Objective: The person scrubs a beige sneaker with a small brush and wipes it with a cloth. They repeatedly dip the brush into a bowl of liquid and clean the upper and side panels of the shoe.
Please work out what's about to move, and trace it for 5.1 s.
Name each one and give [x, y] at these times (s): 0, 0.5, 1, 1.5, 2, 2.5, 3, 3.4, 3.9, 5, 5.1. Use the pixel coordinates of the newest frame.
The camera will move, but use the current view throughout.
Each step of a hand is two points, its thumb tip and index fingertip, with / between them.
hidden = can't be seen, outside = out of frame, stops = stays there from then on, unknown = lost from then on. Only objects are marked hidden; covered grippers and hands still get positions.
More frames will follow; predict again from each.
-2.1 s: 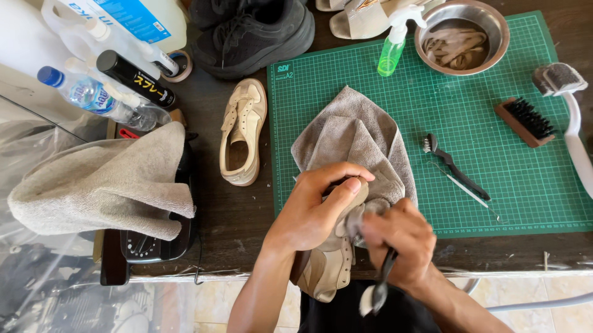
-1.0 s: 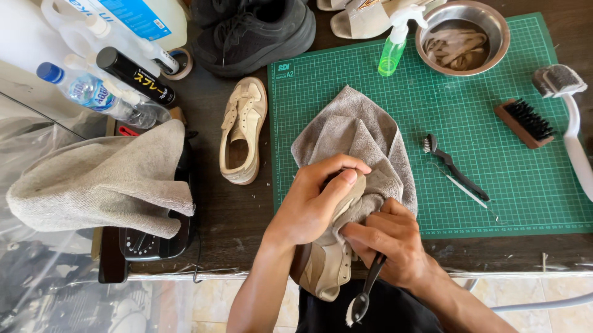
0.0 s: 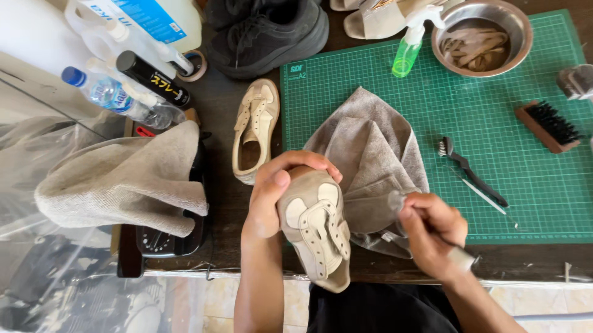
beige sneaker: [315, 227] [293, 219] [326, 232] [329, 240] [329, 237] [283, 177] [315, 176] [314, 183] [340, 185] stops
gray cleaning cloth: [369, 166] [371, 169] [374, 161] [375, 158] [373, 159] [386, 173] stops
black toothbrush with white bristles: [449, 248] [423, 222] [433, 262] [406, 278] [383, 264] [404, 247] [466, 139] [406, 188] [361, 224] stops
left hand: [286, 177]/[324, 169] [233, 180]/[278, 161] [312, 222]/[348, 198] [330, 224]/[359, 202] [329, 206]/[356, 188] [198, 190]/[233, 146] [261, 173]/[276, 159] [251, 204]/[276, 190] [298, 248]/[310, 220] [305, 260]/[318, 226] [304, 261]/[317, 227]
right hand: [404, 209]/[401, 210] [389, 210]/[385, 208] [376, 224]/[374, 224] [364, 225]/[366, 224] [356, 223]/[356, 220] [384, 246]/[375, 211] [478, 156]/[477, 143] [415, 199]/[397, 190] [368, 233]/[363, 214] [368, 235]/[372, 232] [370, 235]/[369, 225]

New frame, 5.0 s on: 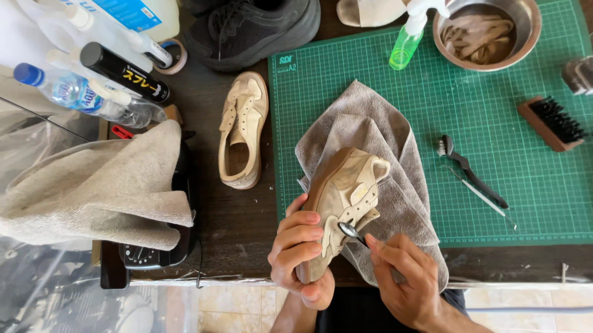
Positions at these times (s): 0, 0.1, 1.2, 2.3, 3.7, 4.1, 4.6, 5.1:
beige sneaker: [338, 205] [338, 207] [342, 202] [349, 202] [348, 202] [351, 203] [353, 202] [356, 198]
black toothbrush with white bristles: [364, 241] [366, 241] [361, 236] [360, 243] [376, 175] [395, 163] [393, 164] [390, 174]
left hand: [305, 296]/[318, 250] [305, 297]/[318, 251] [308, 291]/[321, 243] [325, 278]/[329, 240] [370, 141]/[381, 148] [377, 138]/[386, 147] [381, 139]/[389, 149] [390, 132]/[395, 146]
right hand: [370, 250]/[375, 248] [372, 249]/[372, 239] [369, 249]/[365, 236] [363, 252]/[372, 262] [373, 179]/[390, 159] [390, 168]/[410, 150] [390, 168]/[411, 152] [389, 177]/[411, 162]

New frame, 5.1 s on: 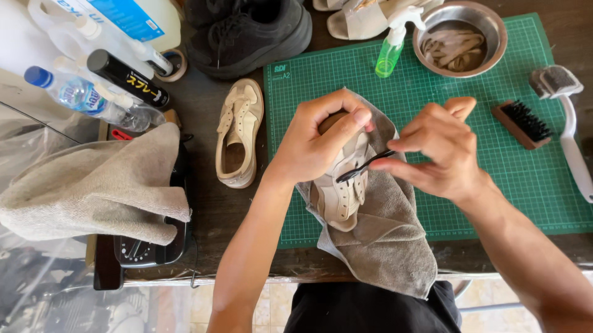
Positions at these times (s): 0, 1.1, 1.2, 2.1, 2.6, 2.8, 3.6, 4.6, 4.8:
beige sneaker: [341, 178] [346, 180] [346, 182] [347, 180] [344, 181] [346, 181] [349, 184] stops
black toothbrush with white bristles: [372, 161] [380, 163] [386, 151] [377, 163] [375, 166] [379, 162] [399, 148] [391, 161] [384, 166]
left hand: [368, 117]/[373, 130] [381, 111]/[381, 127] [380, 111]/[384, 129] [387, 105]/[384, 127] [383, 106]/[381, 130] [387, 105]/[385, 130] [388, 127]/[392, 144] [383, 136]/[385, 149] [383, 134]/[388, 145]
right hand: [372, 163]/[391, 149] [375, 173]/[400, 152] [377, 160]/[412, 138] [368, 166]/[408, 161] [366, 169]/[405, 155] [372, 168]/[405, 153] [393, 161]/[420, 140] [386, 173]/[401, 154] [377, 171]/[395, 160]

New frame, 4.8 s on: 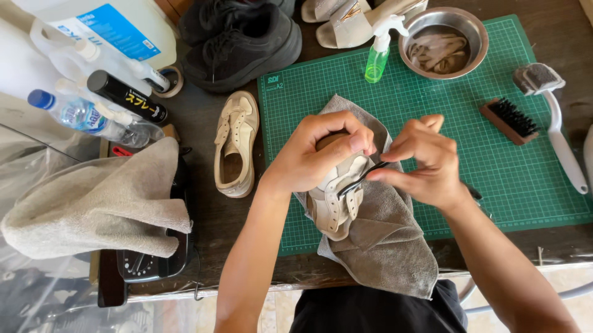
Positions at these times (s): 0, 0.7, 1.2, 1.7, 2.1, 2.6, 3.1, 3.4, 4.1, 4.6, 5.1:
black toothbrush with white bristles: [373, 169] [375, 163] [381, 159] [382, 156] [368, 165] [367, 166] [371, 163] [380, 154] stops
right hand: [367, 175]/[384, 164] [365, 169]/[383, 156] [373, 163]/[390, 155] [378, 159]/[396, 150] [359, 170]/[376, 158] [360, 172]/[379, 160] [363, 169]/[381, 157] [370, 160]/[390, 150] stops

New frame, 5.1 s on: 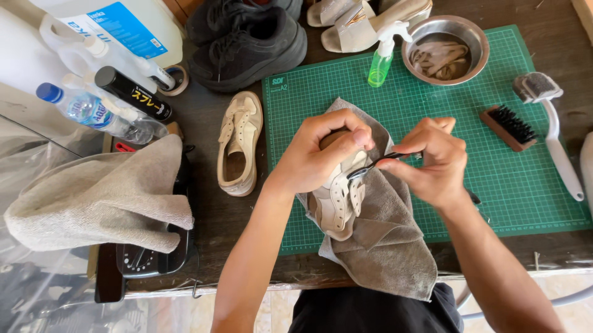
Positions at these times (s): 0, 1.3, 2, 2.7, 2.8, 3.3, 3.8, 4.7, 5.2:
beige sneaker: [339, 190] [340, 191] [337, 189] [333, 190] [333, 191] [337, 188] [336, 185] [344, 189] [300, 185]
black toothbrush with white bristles: [384, 158] [369, 170] [369, 168] [372, 166] [389, 157] [378, 164] [375, 160] [368, 177] [432, 175]
left hand: [367, 140]/[372, 150] [378, 136]/[381, 148] [373, 135]/[377, 146] [365, 145]/[368, 155] [362, 138]/[366, 148] [365, 141]/[370, 149] [368, 137]/[372, 147] [375, 140]/[378, 150] [265, 134]/[290, 141]
right hand: [376, 164]/[395, 153] [361, 174]/[379, 161] [361, 174]/[379, 160] [364, 169]/[381, 158] [381, 162]/[396, 152] [371, 171]/[390, 159] [368, 166]/[387, 153] [363, 182]/[380, 170] [415, 203]/[406, 171]

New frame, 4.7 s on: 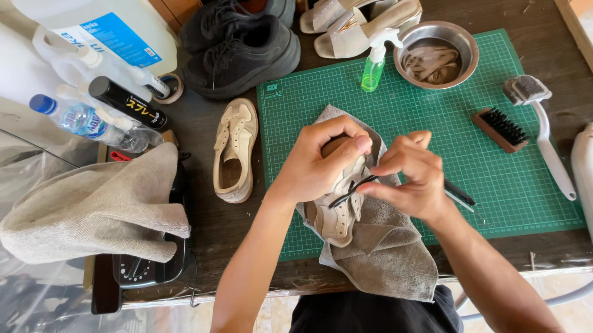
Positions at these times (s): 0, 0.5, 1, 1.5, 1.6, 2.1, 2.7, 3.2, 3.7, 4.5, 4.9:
beige sneaker: [338, 196] [294, 193] [288, 211] [313, 214] [310, 212] [313, 207] [306, 206] [315, 206] [306, 206] [311, 209] [312, 202]
gray cleaning cloth: [375, 216] [375, 216] [360, 200] [361, 173] [357, 171] [358, 175] [357, 179] [357, 175] [352, 176] [351, 182] [353, 174]
black toothbrush with white bristles: [362, 183] [425, 180] [443, 220] [352, 198] [349, 205] [363, 242] [366, 212] [419, 198] [369, 254] [388, 249] [368, 247]
left hand: [367, 147]/[370, 157] [259, 143]/[284, 149] [263, 183]/[277, 180] [319, 192]/[323, 187] [315, 191]/[320, 185] [310, 184]/[319, 179] [296, 182]/[305, 179] [305, 189]/[315, 183] [302, 188]/[313, 181] [307, 180]/[319, 175] [306, 170]/[315, 169]
right hand: [357, 188]/[374, 176] [409, 208]/[399, 175] [412, 213]/[414, 233] [331, 202]/[327, 209] [323, 215]/[326, 209] [336, 215]/[328, 217] [346, 210]/[349, 211] [374, 186]/[369, 206] [334, 218]/[326, 213] [363, 208]/[354, 210] [347, 218]/[333, 215]

